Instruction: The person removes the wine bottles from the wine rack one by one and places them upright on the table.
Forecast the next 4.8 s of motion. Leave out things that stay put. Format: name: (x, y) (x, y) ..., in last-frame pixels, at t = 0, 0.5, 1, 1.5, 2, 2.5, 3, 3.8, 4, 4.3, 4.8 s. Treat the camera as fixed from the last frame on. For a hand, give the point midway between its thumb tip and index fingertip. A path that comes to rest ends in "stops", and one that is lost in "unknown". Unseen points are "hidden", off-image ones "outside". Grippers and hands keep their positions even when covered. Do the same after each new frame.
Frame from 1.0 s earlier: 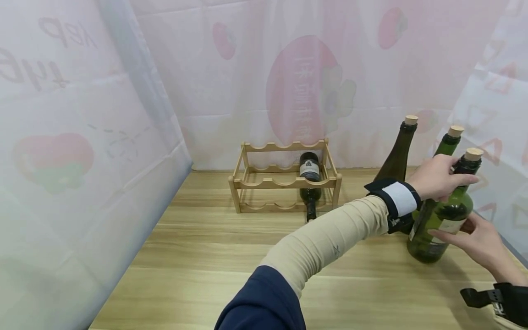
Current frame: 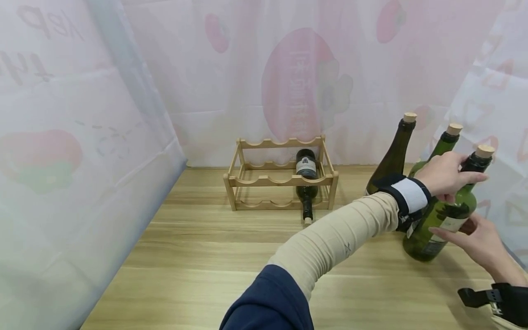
left hand: (473, 165) (468, 167) (408, 185) (358, 204) (328, 205) (305, 204) (292, 205) (295, 209) (299, 213) (301, 209) (306, 208)
right hand: (429, 216) (431, 221) (435, 245) (404, 240) (374, 226) (350, 219) (331, 209) (320, 179) (320, 179) (318, 182) (318, 183)

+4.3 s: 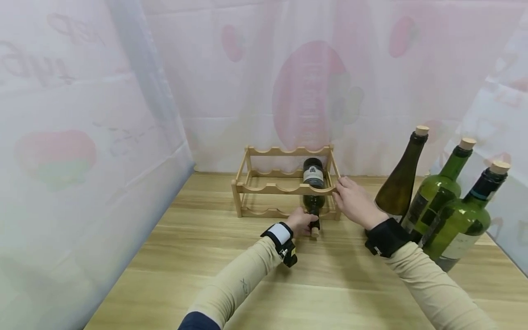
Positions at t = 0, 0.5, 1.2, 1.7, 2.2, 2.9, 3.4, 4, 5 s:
dark wine bottle with white crest label: (314, 190) (315, 189) (315, 190) (315, 191) (318, 194) (320, 203) (321, 211) (323, 219) (318, 228)
left hand: (308, 217) (312, 216) (315, 220) (315, 221) (315, 225) (317, 236) (319, 245) (320, 255) (312, 266)
right hand: (326, 191) (326, 192) (326, 192) (325, 193) (325, 192) (326, 193) (328, 193) (331, 192) (313, 216)

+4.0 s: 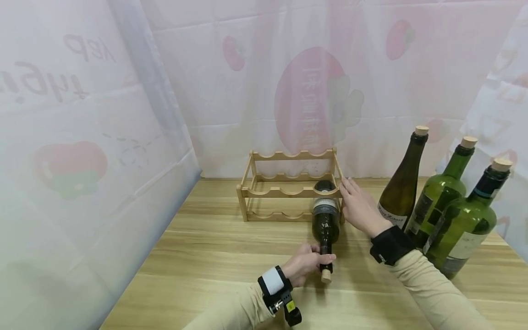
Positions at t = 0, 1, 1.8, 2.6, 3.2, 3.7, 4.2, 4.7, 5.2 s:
dark wine bottle with white crest label: (326, 220) (322, 229) (318, 235) (314, 234) (313, 234) (314, 233) (321, 237) (327, 239) (328, 231)
left hand: (325, 257) (317, 267) (309, 270) (300, 266) (298, 258) (298, 257) (304, 262) (312, 264) (310, 258)
right hand: (334, 194) (317, 218) (315, 221) (312, 222) (314, 222) (316, 222) (323, 226) (329, 226) (341, 223)

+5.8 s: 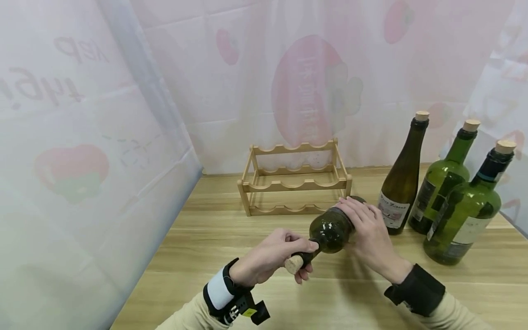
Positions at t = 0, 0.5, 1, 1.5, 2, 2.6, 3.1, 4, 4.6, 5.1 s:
dark wine bottle with white crest label: (332, 228) (331, 229) (335, 224) (331, 224) (335, 224) (343, 225) (351, 224) (361, 222) (367, 222) (370, 221)
left hand: (310, 252) (310, 233) (304, 218) (304, 206) (310, 204) (319, 203) (326, 203) (338, 202) (344, 202) (348, 201)
right hand: (331, 223) (331, 226) (331, 226) (330, 232) (334, 234) (342, 232) (348, 232) (358, 232) (363, 232) (366, 232)

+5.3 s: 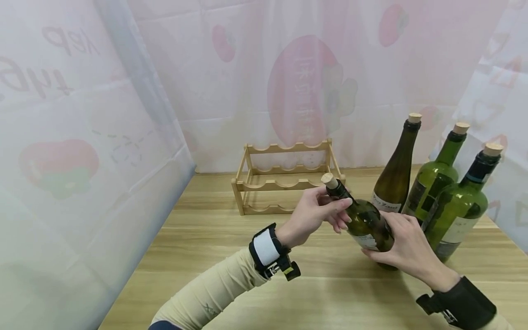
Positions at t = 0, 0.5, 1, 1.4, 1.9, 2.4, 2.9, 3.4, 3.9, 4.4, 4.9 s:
dark wine bottle with white crest label: (365, 221) (367, 221) (371, 221) (375, 221) (378, 220) (383, 220) (387, 219) (390, 217) stops
left hand: (343, 202) (346, 203) (351, 203) (354, 202) (359, 202) (365, 201) (369, 200) (373, 198) (374, 198) (376, 197) (381, 195)
right hand: (360, 231) (364, 232) (367, 233) (371, 234) (375, 234) (378, 234) (382, 232) (383, 231) stops

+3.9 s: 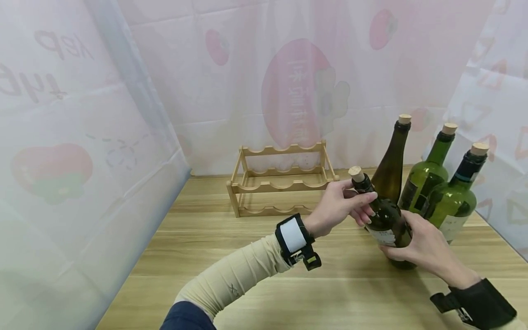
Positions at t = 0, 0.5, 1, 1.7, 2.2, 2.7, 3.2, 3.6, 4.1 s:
dark wine bottle with white crest label: (384, 217) (385, 217) (387, 215) (390, 213) (394, 209) (399, 208) stops
left hand: (366, 198) (368, 197) (373, 195) (383, 184) (390, 181) (405, 179) (414, 179) (414, 179) unknown
right hand: (378, 231) (379, 230) (379, 229) (380, 227) (385, 223) (389, 223) (388, 222) (388, 227) unknown

